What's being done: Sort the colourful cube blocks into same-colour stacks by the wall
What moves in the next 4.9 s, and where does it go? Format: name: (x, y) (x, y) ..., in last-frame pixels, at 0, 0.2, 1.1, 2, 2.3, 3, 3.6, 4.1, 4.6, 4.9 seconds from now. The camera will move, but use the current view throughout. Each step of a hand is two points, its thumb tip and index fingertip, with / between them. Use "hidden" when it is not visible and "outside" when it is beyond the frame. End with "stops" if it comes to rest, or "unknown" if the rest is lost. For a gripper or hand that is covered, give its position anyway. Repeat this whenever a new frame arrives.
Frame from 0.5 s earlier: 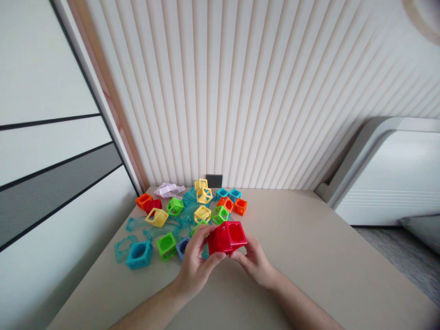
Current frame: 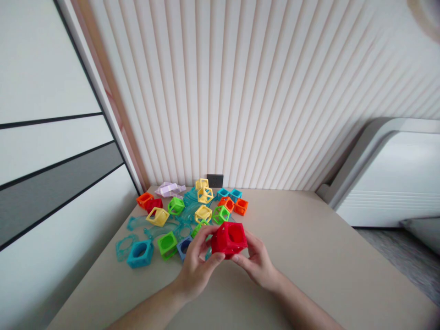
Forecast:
red two-cube stack: (229, 239) (222, 241) (225, 247) (223, 248) (223, 247) (224, 245) (238, 265) (223, 279) (221, 278) (220, 276)
left hand: (222, 250)/(221, 230) (211, 238)/(223, 232) (216, 237)/(233, 241) (214, 232)/(233, 247) (216, 234)/(233, 245) (222, 257)/(225, 233) (216, 268)/(215, 232) (135, 203)/(153, 197) unknown
right hand: (234, 257)/(228, 235) (243, 256)/(229, 236) (235, 242)/(228, 243) (235, 254)/(221, 243) (233, 251)/(220, 243) (237, 264)/(228, 234) (241, 279)/(238, 245) (233, 292)/(229, 257) (233, 295)/(228, 256) (231, 294)/(226, 255)

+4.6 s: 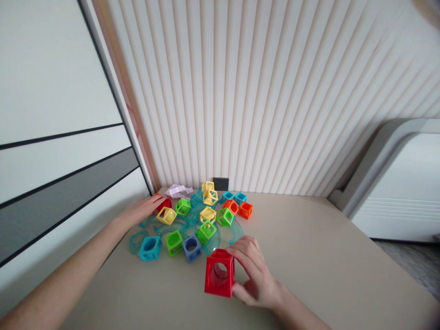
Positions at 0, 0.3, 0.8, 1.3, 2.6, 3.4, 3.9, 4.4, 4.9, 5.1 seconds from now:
red two-cube stack: (220, 273) (219, 271) (217, 270) (217, 269) (216, 266) (235, 235) (247, 228) (249, 223) (246, 228) (247, 227)
red cube block: (164, 204) (164, 204) (165, 202) (165, 202) (167, 196) (201, 196) (233, 194) (237, 192) (243, 199) (244, 198)
right hand: (230, 291)/(226, 254) (228, 289)/(225, 252) (226, 288)/(223, 251) (226, 285)/(222, 250) (225, 281)/(222, 250) (239, 243)/(239, 227) (253, 226)/(247, 218) (256, 221)/(249, 215) (251, 225)/(245, 218) (254, 223)/(246, 218)

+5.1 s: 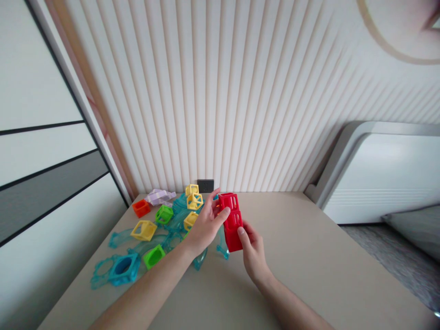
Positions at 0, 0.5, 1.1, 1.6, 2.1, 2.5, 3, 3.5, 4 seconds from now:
red cube block: (228, 203) (230, 203) (231, 205) (232, 201) (233, 200) (234, 200) (247, 212) (243, 211) (242, 211)
left hand: (229, 206)/(223, 191) (224, 204)/(232, 206) (222, 205)/(229, 200) (227, 206)/(231, 198) (229, 207)/(232, 199) (232, 212)/(232, 201) (241, 225)/(237, 206) (239, 221)/(236, 206) (238, 221)/(236, 206)
right hand: (239, 226)/(232, 221) (238, 230)/(230, 224) (238, 235)/(228, 226) (239, 226)/(234, 218) (239, 227)/(236, 218) (239, 228)/(236, 216) (250, 225)/(242, 214) (246, 224)/(239, 213) (245, 222)/(239, 211)

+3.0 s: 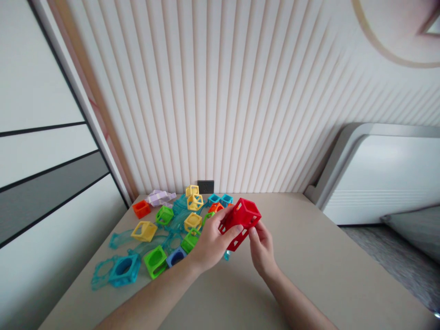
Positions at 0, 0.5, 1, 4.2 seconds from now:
red two-cube stack: (235, 231) (234, 233) (233, 232) (292, 189)
red cube block: (247, 213) (243, 211) (242, 211) (297, 179)
left hand: (242, 225)/(237, 206) (239, 221)/(236, 206) (238, 221)/(236, 207) (224, 282)/(229, 291)
right hand: (250, 225)/(242, 214) (246, 224)/(239, 214) (245, 222)/(239, 211) (285, 207)/(295, 200)

